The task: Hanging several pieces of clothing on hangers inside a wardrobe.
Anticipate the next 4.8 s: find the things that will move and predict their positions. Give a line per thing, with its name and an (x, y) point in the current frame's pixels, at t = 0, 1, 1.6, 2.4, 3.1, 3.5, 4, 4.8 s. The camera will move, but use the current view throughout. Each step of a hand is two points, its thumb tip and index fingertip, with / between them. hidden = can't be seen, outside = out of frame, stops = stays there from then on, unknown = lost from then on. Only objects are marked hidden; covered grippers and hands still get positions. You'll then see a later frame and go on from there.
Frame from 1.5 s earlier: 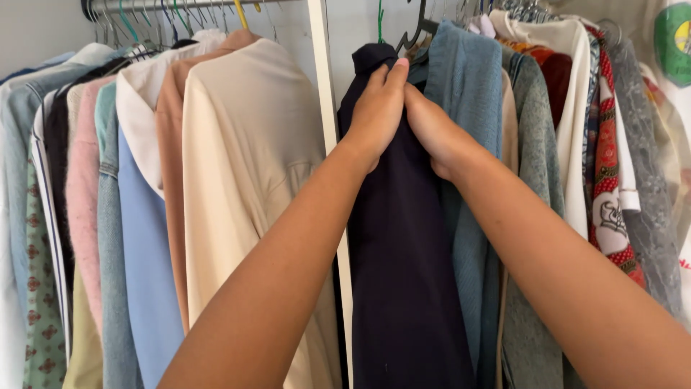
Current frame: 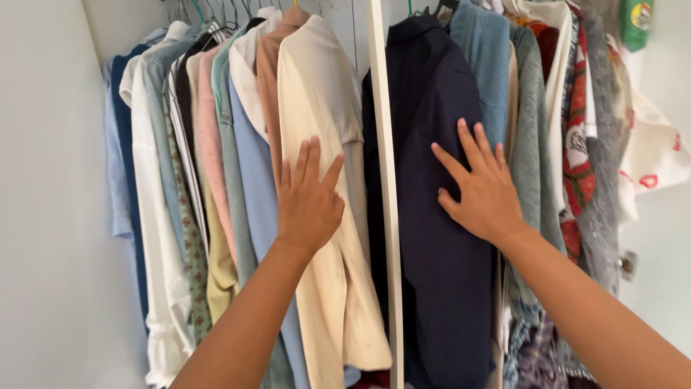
left hand: (331, 192)/(337, 150) (437, 327)/(443, 272) unknown
right hand: (443, 188)/(437, 141) outside unknown

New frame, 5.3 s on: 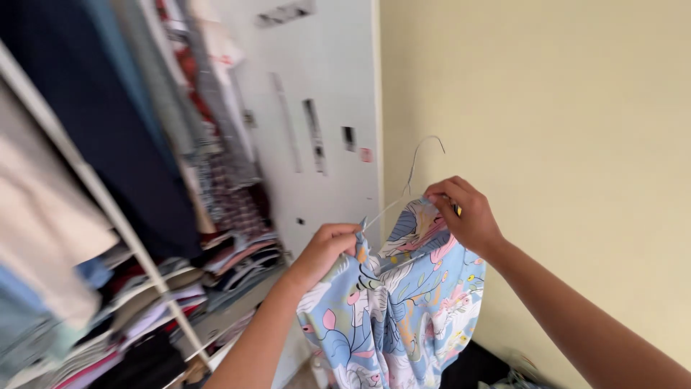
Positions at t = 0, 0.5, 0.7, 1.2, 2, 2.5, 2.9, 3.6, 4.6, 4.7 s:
blue floral shirt on wire hanger: (394, 313) (171, 341) (136, 328) (112, 278) (100, 164) (69, 153) (25, 145) (1, 64) outside (6, 88)
left hand: (356, 243)/(364, 252) (144, 213)/(146, 233) (99, 190)/(115, 206) (122, 119)/(121, 122) outside outside outside outside outside outside
right hand: (436, 200)/(429, 196) (225, 161)/(222, 148) (162, 154)/(174, 147) (53, 149)/(103, 120) outside outside outside outside outside outside

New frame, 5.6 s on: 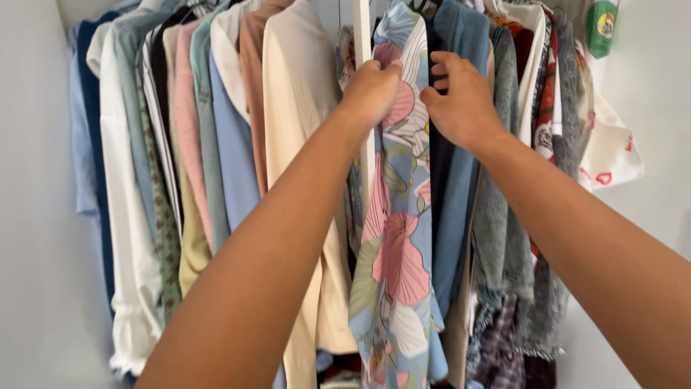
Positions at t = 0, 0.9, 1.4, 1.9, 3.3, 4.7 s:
blue floral shirt on wire hanger: (397, 211) (428, 239) stops
left hand: (397, 61)/(390, 75) (406, 261)/(414, 225) (479, 370)/(498, 321) outside unknown
right hand: (425, 92)/(435, 57) (670, 277)/(628, 218) outside unknown

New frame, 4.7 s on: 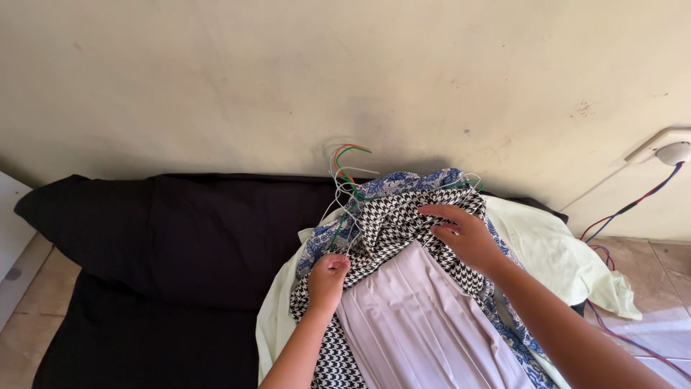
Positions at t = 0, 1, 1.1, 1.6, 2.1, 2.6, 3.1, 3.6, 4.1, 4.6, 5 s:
pale lilac trousers on wire hanger: (426, 330) (426, 330) (426, 330) (426, 330) (423, 346) outside (366, 336) hidden hidden hidden hidden
left hand: (347, 264)/(343, 260) (335, 261)/(335, 261) (334, 260)/(334, 260) (330, 256)/(329, 256) (329, 268)/(327, 267) (366, 283)/(361, 280) (476, 148)/(447, 148) unknown
right hand: (432, 230)/(421, 210) (365, 217)/(353, 195) (366, 215)/(352, 194) (338, 184)/(347, 185) (374, 224)/(381, 217) (406, 237)/(442, 238) (572, 84)/(576, 134) unknown

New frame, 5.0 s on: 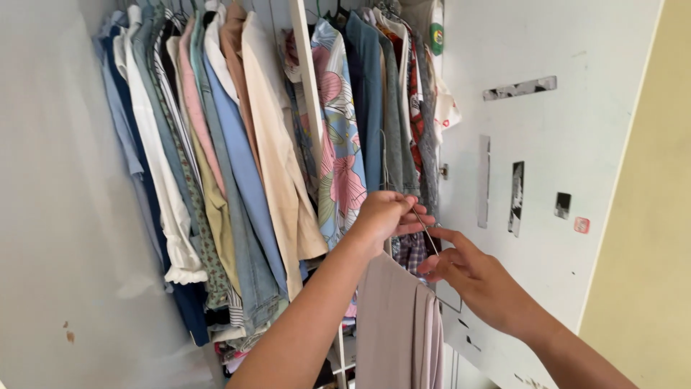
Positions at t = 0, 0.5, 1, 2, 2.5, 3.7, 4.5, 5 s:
blue floral shirt on wire hanger: (340, 157) (340, 157) (340, 157) (340, 157) (340, 157) (340, 157) (340, 157) (332, 132)
pale lilac trousers on wire hanger: (399, 330) (365, 260) (307, 220) (289, 143) (284, 113) (285, 147) (289, 144) (282, 145)
left hand: (412, 198)/(420, 204) (341, 120)/(351, 125) (312, 93)/(318, 99) outside outside (270, 27)/(271, 21) (282, 68)/(276, 36) (288, 104)/(286, 75)
right hand: (439, 259)/(428, 233) (368, 172)/(364, 186) (313, 109)/(313, 118) outside/(281, 9) outside (255, 66)/(269, 36) (282, 96)/(282, 70) (310, 114)/(302, 97)

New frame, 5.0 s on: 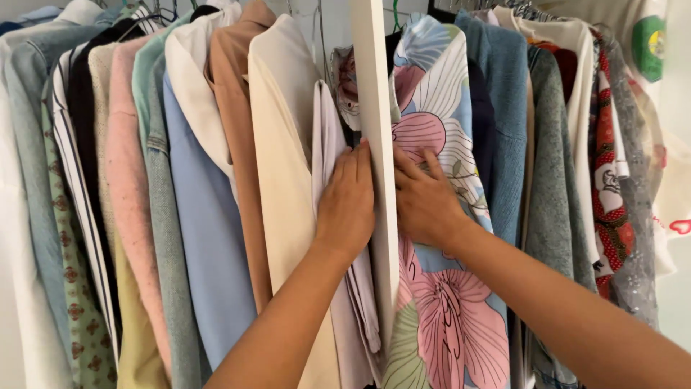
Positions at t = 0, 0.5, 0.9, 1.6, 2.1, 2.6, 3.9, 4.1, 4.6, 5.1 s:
blue floral shirt on wire hanger: (445, 254) (454, 237) (453, 240) (485, 222) (478, 229) stops
pale lilac trousers on wire hanger: (345, 259) (323, 243) (324, 239) (365, 220) (389, 215) (370, 229) (346, 249) (346, 206) stops
left hand: (359, 188)/(361, 143) (340, 214)/(329, 191) (338, 219)/(330, 195) (380, 237)/(378, 205) (386, 229)/(389, 191) (325, 198)/(301, 136) (339, 236)/(340, 182) (336, 250)/(331, 201) (354, 289)/(352, 247) (376, 304)/(369, 263)
right hand: (392, 201)/(382, 174) (435, 196)/(434, 180) (424, 205)/(422, 185) (430, 286)/(418, 258) (451, 262)/(450, 258) (334, 160)/(374, 108) (352, 193)/(350, 166) (347, 214)/(342, 187) (357, 275)/(346, 251) (374, 287)/(358, 274)

